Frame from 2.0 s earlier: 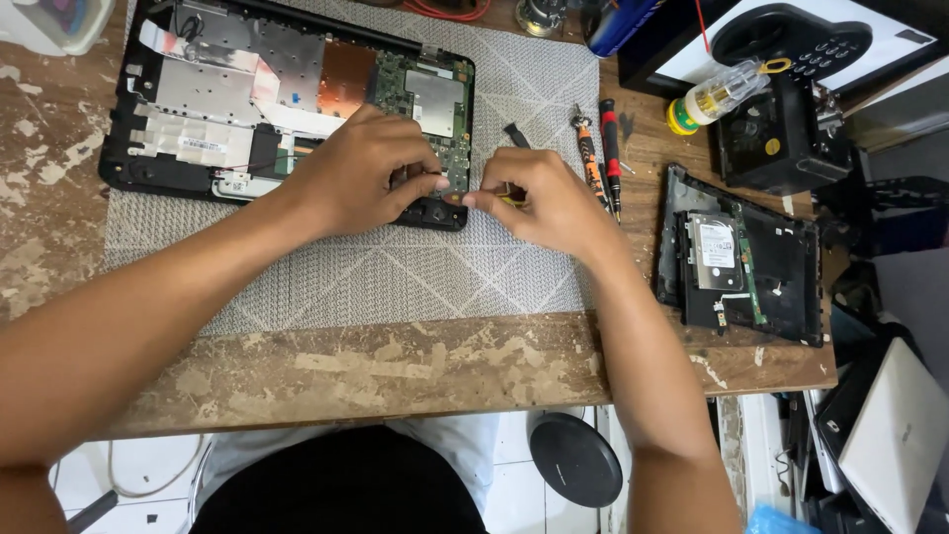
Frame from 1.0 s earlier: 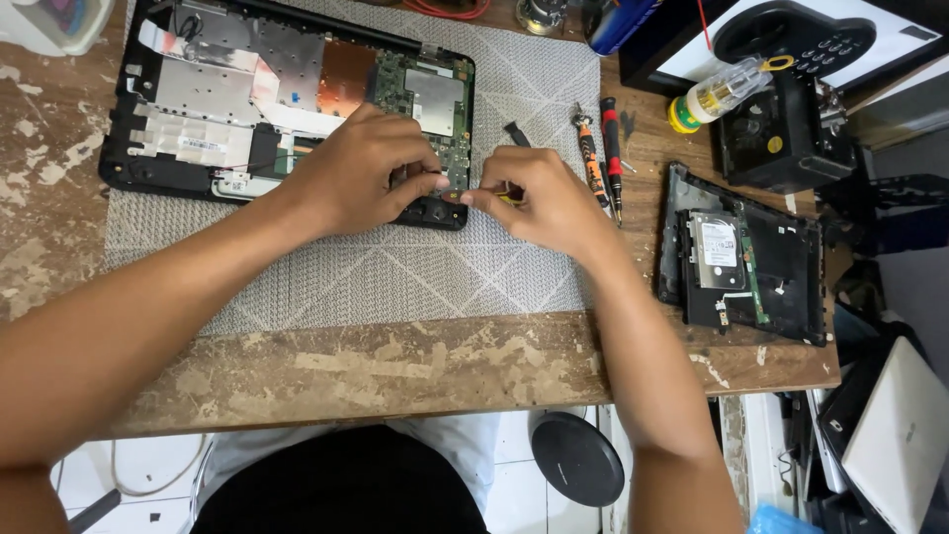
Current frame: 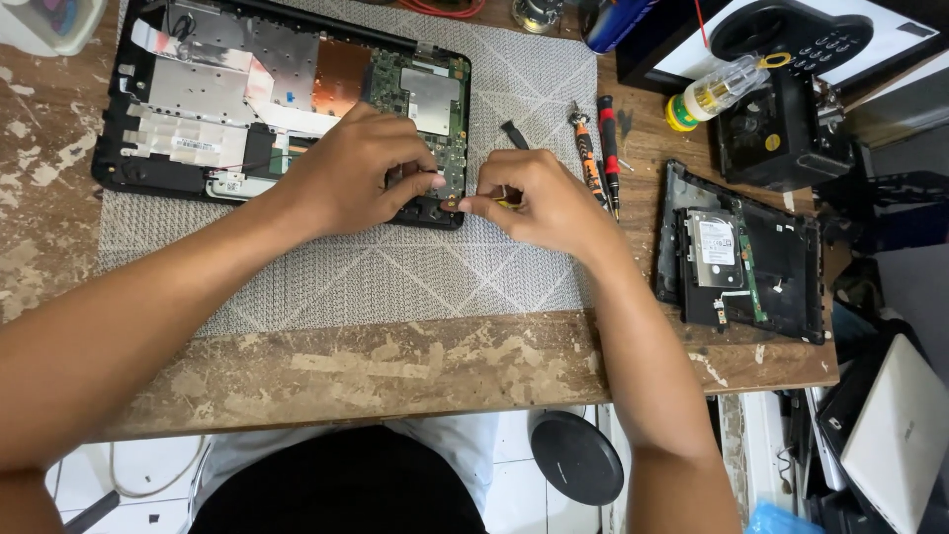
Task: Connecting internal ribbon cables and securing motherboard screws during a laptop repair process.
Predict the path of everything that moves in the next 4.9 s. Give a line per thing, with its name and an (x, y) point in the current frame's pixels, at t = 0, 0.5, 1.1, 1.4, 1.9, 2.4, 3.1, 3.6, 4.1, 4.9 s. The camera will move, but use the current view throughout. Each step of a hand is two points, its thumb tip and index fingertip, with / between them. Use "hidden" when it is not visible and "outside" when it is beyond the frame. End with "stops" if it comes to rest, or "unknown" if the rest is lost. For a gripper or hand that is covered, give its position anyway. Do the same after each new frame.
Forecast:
small yellow-handled brush: (506, 203) (502, 200) (513, 173) (504, 164) (470, 133) stops
left hand: (434, 179)/(431, 178) (433, 178)/(429, 179) (434, 184)/(432, 181) (439, 193)/(447, 171) (435, 187)/(440, 166) (429, 180)/(433, 172) (435, 187)/(442, 171) (421, 177)/(444, 143) (434, 192)/(449, 142) (434, 200)/(446, 169)
right hand: (468, 205)/(481, 213) (464, 202)/(477, 210) (478, 167)/(491, 178) (479, 149)/(485, 153) (448, 183)/(447, 175) (440, 194)/(440, 190) (447, 183)/(436, 175) (443, 189)/(430, 173) (448, 179)/(446, 146) (448, 190)/(436, 181)

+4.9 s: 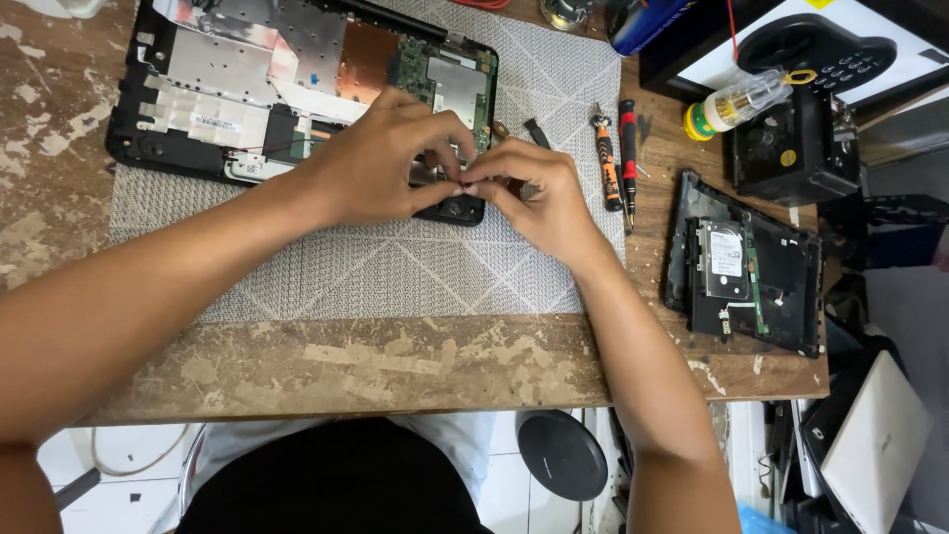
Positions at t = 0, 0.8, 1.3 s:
right hand: (472, 187)/(462, 178) (457, 185)/(479, 156) (457, 189)/(464, 172)

